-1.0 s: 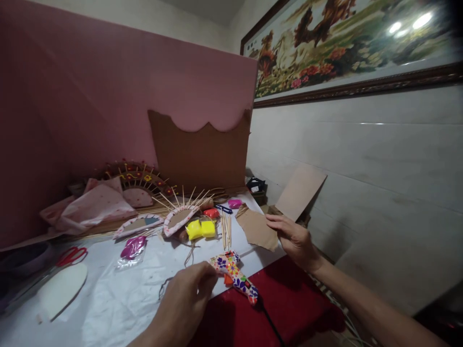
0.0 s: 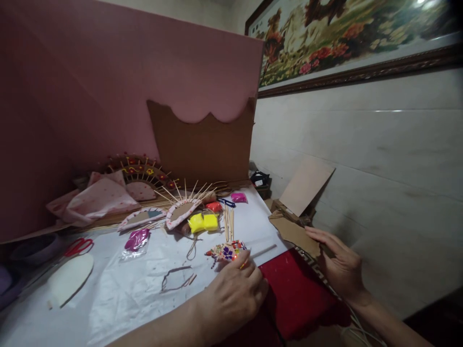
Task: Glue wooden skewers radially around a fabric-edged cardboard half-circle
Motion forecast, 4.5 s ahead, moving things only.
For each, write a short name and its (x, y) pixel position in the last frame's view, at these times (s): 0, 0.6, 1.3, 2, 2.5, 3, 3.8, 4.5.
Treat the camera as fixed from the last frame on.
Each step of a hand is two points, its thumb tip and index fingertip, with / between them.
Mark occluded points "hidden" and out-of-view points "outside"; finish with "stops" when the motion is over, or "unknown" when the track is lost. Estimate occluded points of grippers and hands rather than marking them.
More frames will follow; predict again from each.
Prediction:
floral hot glue gun: (232, 254) (160, 228) (184, 248) (225, 248) (230, 256) stops
brown cardboard scrap: (295, 235) (261, 257) (231, 249) stops
left hand: (263, 291)/(265, 285) (170, 249)/(213, 241) (217, 275)/(237, 264) (259, 285)/(266, 276) (220, 288)/(224, 293) (167, 208)/(165, 203) (219, 211)/(217, 206) (165, 204)/(162, 201)
right hand: (316, 244)/(307, 238) (287, 267)/(271, 258) (242, 261)/(238, 269) (267, 243)/(267, 258) (243, 240)/(241, 250) (247, 239)/(243, 240) (247, 243)/(242, 244) (243, 245)/(248, 260)

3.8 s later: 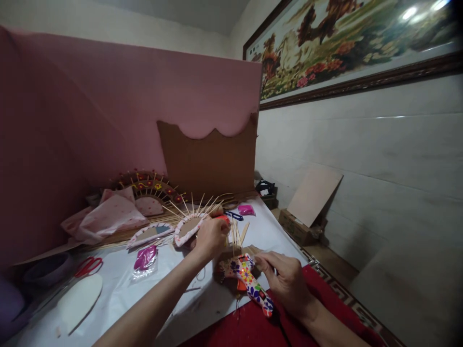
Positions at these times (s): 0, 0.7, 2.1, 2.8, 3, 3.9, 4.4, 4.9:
floral hot glue gun: (244, 273) (242, 272) (247, 272) (246, 273) (244, 274) (242, 283) stops
bunch of wooden skewers: (238, 237) (238, 237) (242, 245) (222, 203) (192, 199) (112, 284) (119, 283) (112, 293)
single wooden skewer: hidden hidden hidden hidden hidden (234, 246) (236, 234) (171, 257)
left hand: (227, 225)/(225, 220) (173, 219)/(170, 216) (252, 224)/(248, 218) (227, 202)/(224, 200) (199, 203)/(197, 200) (130, 268)/(129, 263) (129, 271)/(126, 266) (127, 267)/(126, 260)
right hand: (259, 261)/(254, 262) (255, 263)/(261, 279) (259, 261)/(263, 277) (259, 262)/(262, 278) (259, 264)/(262, 278) (252, 239)/(255, 247) (237, 232)/(237, 226) (170, 265)/(173, 267)

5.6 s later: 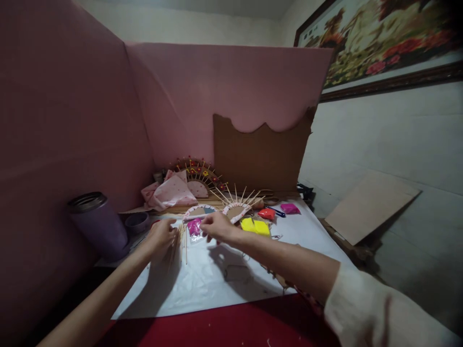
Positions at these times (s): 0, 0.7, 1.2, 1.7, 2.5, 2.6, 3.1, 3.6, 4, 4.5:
floral hot glue gun: (289, 284) (289, 284) (297, 258) (294, 242) (210, 213) (211, 215) (214, 219) (212, 221) (215, 225) (219, 216)
fabric-edged cardboard half-circle with skewer spokes: (235, 212) (235, 212) (235, 212) (235, 212) (235, 211) (235, 211) (235, 211) (238, 203) (240, 208) (250, 209)
left hand: (181, 227)/(180, 223) (254, 274)/(262, 267) (268, 295)/(277, 293) (311, 265)/(309, 260) (228, 222)/(226, 228) (226, 223)/(224, 226) (229, 227)/(226, 231) (224, 229)/(222, 232) (226, 232)/(223, 233) (238, 237)/(233, 233)
right hand: (198, 229)/(199, 230) (322, 259)/(318, 264) (306, 276)/(308, 272) (299, 271)/(301, 255) unknown

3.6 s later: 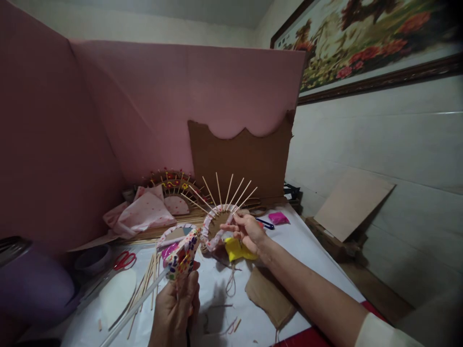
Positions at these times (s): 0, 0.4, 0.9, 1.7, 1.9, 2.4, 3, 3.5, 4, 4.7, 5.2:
floral hot glue gun: (185, 256) (188, 263) (192, 252) (267, 240) (264, 241) (256, 248) (250, 259) (249, 261) (247, 261) (244, 268) (246, 262)
fabric-edged cardboard half-circle with skewer spokes: (219, 225) (221, 230) (228, 239) (228, 239) (228, 240) (225, 242) (219, 258) (220, 260) stops
left hand: (197, 271)/(198, 268) (200, 276)/(200, 270) (214, 283)/(210, 271) (220, 243)/(220, 241) unknown
right hand: (231, 213)/(229, 215) (227, 218)/(225, 218) (217, 291)/(214, 262) (262, 245)/(251, 256) (256, 247)/(258, 271) (246, 264)/(251, 276) (240, 277)/(244, 289) (239, 278)/(250, 297) (238, 280)/(244, 297) (235, 286)/(238, 295) unknown

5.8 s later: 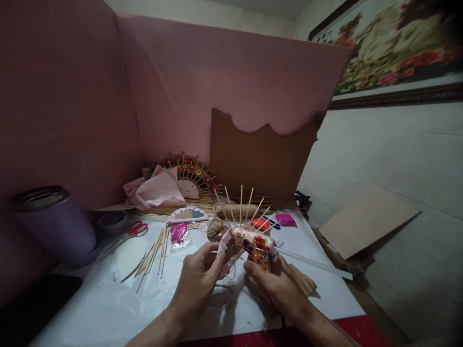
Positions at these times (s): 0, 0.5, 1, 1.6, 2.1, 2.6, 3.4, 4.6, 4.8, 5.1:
floral hot glue gun: (258, 246) (256, 246) (256, 246) (258, 246) (252, 252) (256, 246) (290, 253) (283, 308) (275, 307) (275, 307)
fabric-edged cardboard half-circle with skewer spokes: (232, 248) (231, 248) (231, 248) (231, 248) (230, 247) (230, 247) (229, 239) (240, 245) (243, 247) (243, 249)
left hand: (227, 252)/(231, 250) (227, 253)/(230, 250) (227, 252)/(231, 249) (228, 252)/(231, 249) (227, 251)/(231, 249) (227, 252)/(229, 250) (220, 243)/(220, 246) (228, 251)/(227, 250) (229, 254)/(229, 252) (229, 253)/(231, 254)
right hand: (244, 259)/(248, 280) (244, 262)/(244, 274) (243, 261)/(244, 278) (244, 262)/(241, 267) (242, 268)/(241, 274) (244, 262)/(244, 280) (298, 284)/(287, 274) (273, 280)/(267, 266) (252, 253)/(249, 257) (249, 246)/(252, 257)

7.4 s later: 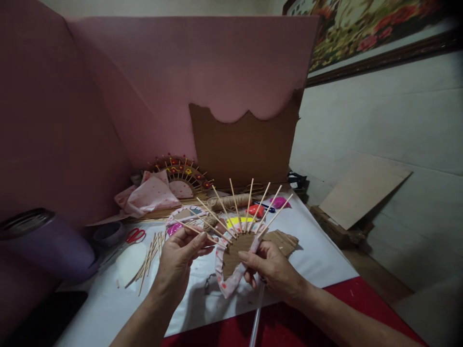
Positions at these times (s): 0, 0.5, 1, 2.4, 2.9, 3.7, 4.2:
right hand: (240, 253)/(247, 270) (240, 254)/(246, 270) (240, 255)/(244, 267) (239, 256)/(240, 267) (239, 255)/(241, 270) (239, 256)/(238, 269) (238, 256)/(235, 266)

